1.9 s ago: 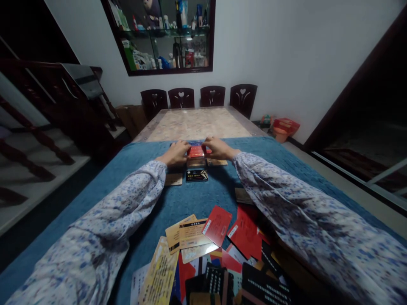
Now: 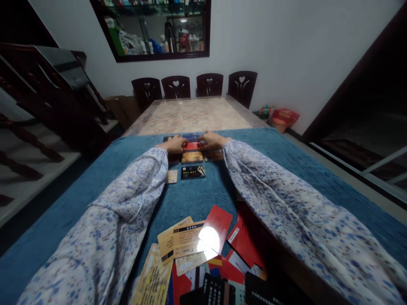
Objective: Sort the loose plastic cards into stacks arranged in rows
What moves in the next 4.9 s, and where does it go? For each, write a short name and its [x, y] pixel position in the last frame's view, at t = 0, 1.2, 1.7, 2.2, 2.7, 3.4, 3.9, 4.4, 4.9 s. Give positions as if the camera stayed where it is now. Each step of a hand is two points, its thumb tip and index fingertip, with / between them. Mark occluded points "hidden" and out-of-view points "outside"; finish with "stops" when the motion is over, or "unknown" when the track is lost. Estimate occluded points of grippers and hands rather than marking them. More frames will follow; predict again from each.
dark red card with gold text: [265, 196] [265, 196] [265, 196] [264, 195] [257, 193] [257, 190] [259, 188] [254, 183] [255, 181]
left hand: [183, 151]/[186, 148] [213, 166]/[219, 167] [244, 191]/[248, 191] [250, 199]/[255, 199] [253, 202]/[246, 195] [252, 200]/[244, 195] [243, 188]/[247, 190] [237, 184]/[246, 178] [234, 185]/[245, 176]
right hand: [200, 149]/[200, 146] [253, 161]/[251, 166] [273, 189]/[261, 186] [276, 191]/[254, 183] [267, 191]/[255, 186] [275, 192]/[256, 186] [270, 185]/[259, 183] [267, 183]/[257, 173] [264, 184]/[256, 172]

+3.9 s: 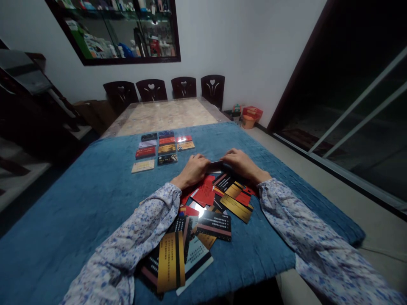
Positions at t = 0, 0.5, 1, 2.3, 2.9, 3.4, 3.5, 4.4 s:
dark red card with gold text: [216, 164] [213, 162] [213, 160] [213, 157] [188, 154] [158, 153] [155, 153] [146, 153]
left hand: [205, 167]/[210, 169] [201, 165]/[209, 160] [200, 166]/[207, 159] [201, 161]/[206, 152] [179, 162]/[182, 149] [150, 162]/[155, 151] [147, 161]/[152, 152] [140, 160]/[144, 152]
right hand: [224, 162]/[218, 163] [223, 162]/[217, 156] [222, 163]/[216, 156] [220, 162]/[216, 152] [197, 158]/[192, 149] [169, 157]/[167, 151] [166, 157]/[164, 150] [156, 155]/[155, 153]

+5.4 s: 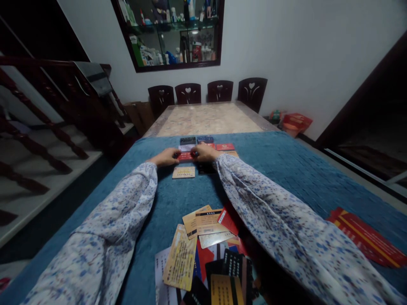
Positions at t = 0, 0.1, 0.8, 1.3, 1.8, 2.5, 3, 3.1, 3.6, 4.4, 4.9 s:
left hand: [177, 162]/[182, 155] [177, 162]/[183, 156] [179, 156]/[181, 154] [193, 160]/[195, 162] [218, 169]/[221, 173] [244, 181]/[245, 186] [251, 188]/[251, 191] [250, 189]/[250, 190] [247, 189]/[249, 190] [246, 179]/[247, 182] [243, 176]/[246, 180]
right hand: [194, 160]/[192, 158] [194, 160]/[192, 158] [200, 155]/[194, 151] [211, 154]/[210, 157] [239, 164]/[237, 167] [268, 180]/[263, 180] [267, 191]/[262, 184] [267, 192]/[262, 185] [268, 193]/[264, 190] [270, 180]/[262, 180] [271, 178]/[262, 175]

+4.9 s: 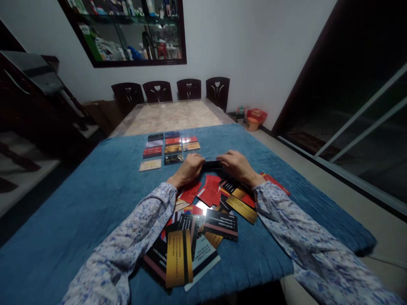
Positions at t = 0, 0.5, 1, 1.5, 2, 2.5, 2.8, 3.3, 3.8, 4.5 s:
glossy black card with gold lettering: [212, 164] [211, 163] [211, 162] [210, 162] [209, 162] [197, 162] [187, 160] [174, 159] stops
left hand: [201, 163]/[205, 166] [200, 163]/[206, 161] [201, 168]/[206, 160] [201, 169]/[205, 158] [201, 170]/[204, 157] [190, 170]/[193, 158] [180, 168]/[183, 157] [168, 168]/[172, 157] stops
right hand: [221, 162]/[216, 160] [220, 163]/[215, 160] [221, 167]/[214, 157] [222, 166]/[214, 154] [219, 168]/[213, 155] [209, 169]/[204, 157] [199, 167]/[194, 157] [185, 165]/[182, 158] stops

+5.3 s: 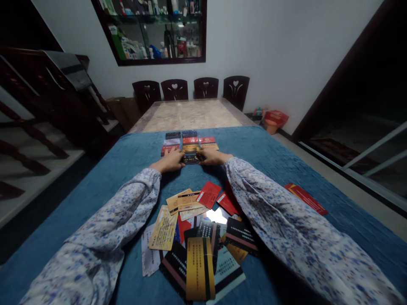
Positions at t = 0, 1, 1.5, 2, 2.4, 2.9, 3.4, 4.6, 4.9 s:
black card with white text: [253, 193] [253, 193] [253, 193] [253, 193] [258, 192] [260, 192] [259, 192] [254, 182] [251, 178]
left hand: [183, 165]/[185, 159] [192, 168]/[194, 164] [204, 175]/[208, 169] [229, 183]/[234, 177] [245, 192]/[247, 187] [252, 196]/[254, 186] [251, 199]/[250, 187] [235, 177]/[233, 183] [231, 173]/[235, 176]
right hand: [200, 163]/[198, 160] [211, 162]/[205, 155] [225, 168]/[219, 163] [250, 176]/[242, 173] [263, 183]/[251, 181] [266, 188]/[249, 181] [262, 189]/[249, 183] [256, 177]/[248, 176] [253, 174]/[246, 171]

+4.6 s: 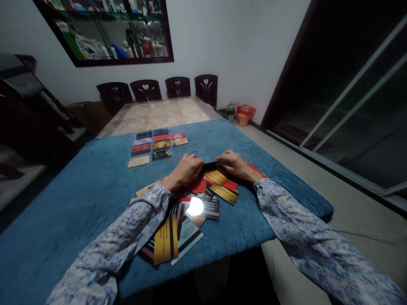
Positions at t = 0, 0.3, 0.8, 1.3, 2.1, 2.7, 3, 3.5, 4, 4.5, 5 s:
black card with white text: [211, 165] [209, 163] [206, 160] [205, 157] [204, 154] [202, 156] [201, 157] [198, 157] [197, 156] [198, 156] [185, 153]
left hand: [201, 165]/[200, 171] [197, 162]/[201, 165] [195, 160]/[199, 161] [194, 160]/[196, 159] [193, 160]/[196, 159] [190, 158]/[194, 153] [189, 158]/[195, 152] [187, 160]/[191, 155] [188, 163]/[191, 154] [189, 165]/[190, 154] [174, 162]/[178, 151]
right hand: [218, 163]/[213, 163] [216, 161]/[211, 160] [213, 162]/[213, 162] [212, 162]/[207, 160] [208, 159]/[204, 157] [210, 154]/[207, 155] [207, 155]/[205, 156] [208, 157]/[203, 153] [207, 161]/[201, 151] [205, 161]/[201, 149] [195, 158]/[189, 151]

